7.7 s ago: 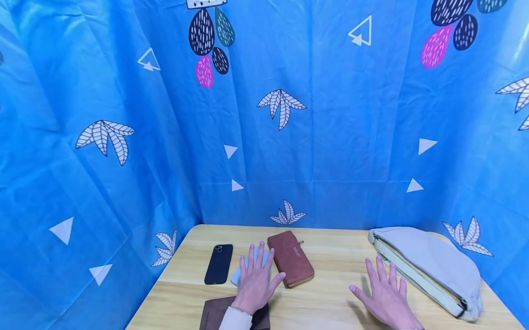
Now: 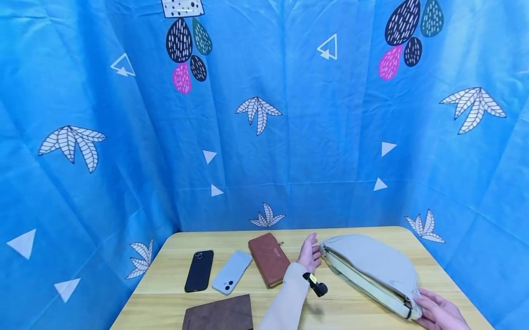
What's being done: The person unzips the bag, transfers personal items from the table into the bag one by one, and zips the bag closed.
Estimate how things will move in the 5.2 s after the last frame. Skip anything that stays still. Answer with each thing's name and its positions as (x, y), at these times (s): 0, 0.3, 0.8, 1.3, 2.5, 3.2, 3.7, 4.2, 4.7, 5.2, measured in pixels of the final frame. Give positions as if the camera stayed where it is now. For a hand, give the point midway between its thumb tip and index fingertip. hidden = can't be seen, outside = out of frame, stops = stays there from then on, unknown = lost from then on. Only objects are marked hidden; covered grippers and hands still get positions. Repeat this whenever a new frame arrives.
light gray zippered waist bag: (372, 268) (365, 267) (357, 266) (355, 266) (353, 262) stops
left hand: (314, 238) (307, 238) (299, 242) (302, 240) (370, 278) (371, 284) (377, 290) (382, 293) (383, 298) (385, 299)
right hand: (413, 298) (406, 294) (394, 289) (393, 291) (395, 288) (393, 288) stops

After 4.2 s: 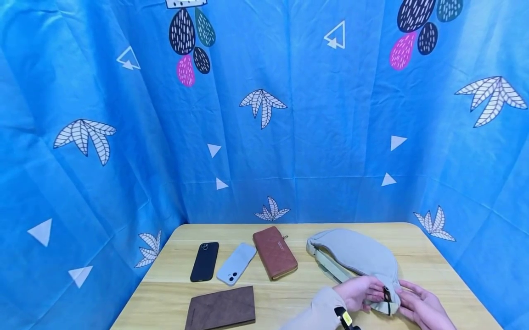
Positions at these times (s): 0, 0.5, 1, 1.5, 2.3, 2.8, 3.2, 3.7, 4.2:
left hand: (386, 290) (386, 295) (388, 297) (385, 294) (381, 292) (380, 294) (377, 292) (374, 290) (373, 289)

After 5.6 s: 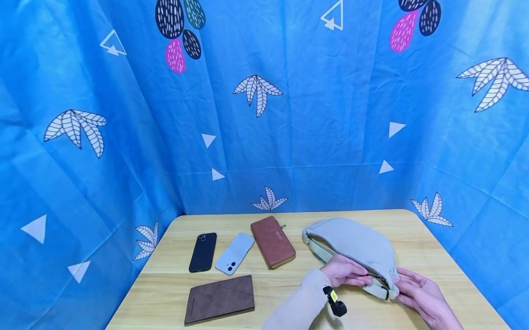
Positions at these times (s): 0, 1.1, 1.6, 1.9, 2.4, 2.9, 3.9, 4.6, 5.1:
left hand: (366, 275) (364, 275) (361, 273) (361, 272) (359, 270) (358, 271) (357, 269) stops

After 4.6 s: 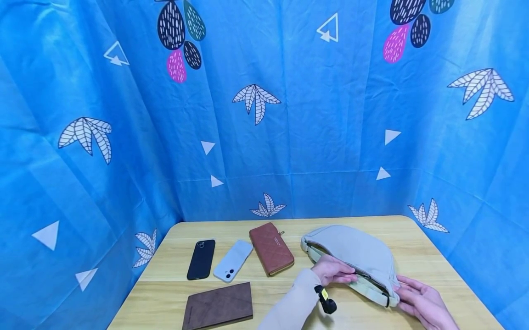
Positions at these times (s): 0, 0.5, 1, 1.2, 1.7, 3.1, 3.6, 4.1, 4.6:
left hand: (353, 273) (353, 272) (351, 272) (350, 271) (350, 271) (345, 266) (342, 265) stops

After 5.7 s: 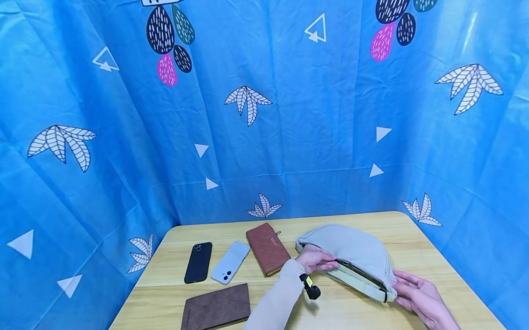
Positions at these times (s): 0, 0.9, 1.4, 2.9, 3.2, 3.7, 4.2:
left hand: (334, 259) (328, 256) (325, 255) (319, 249) (315, 248) (313, 247) (310, 246)

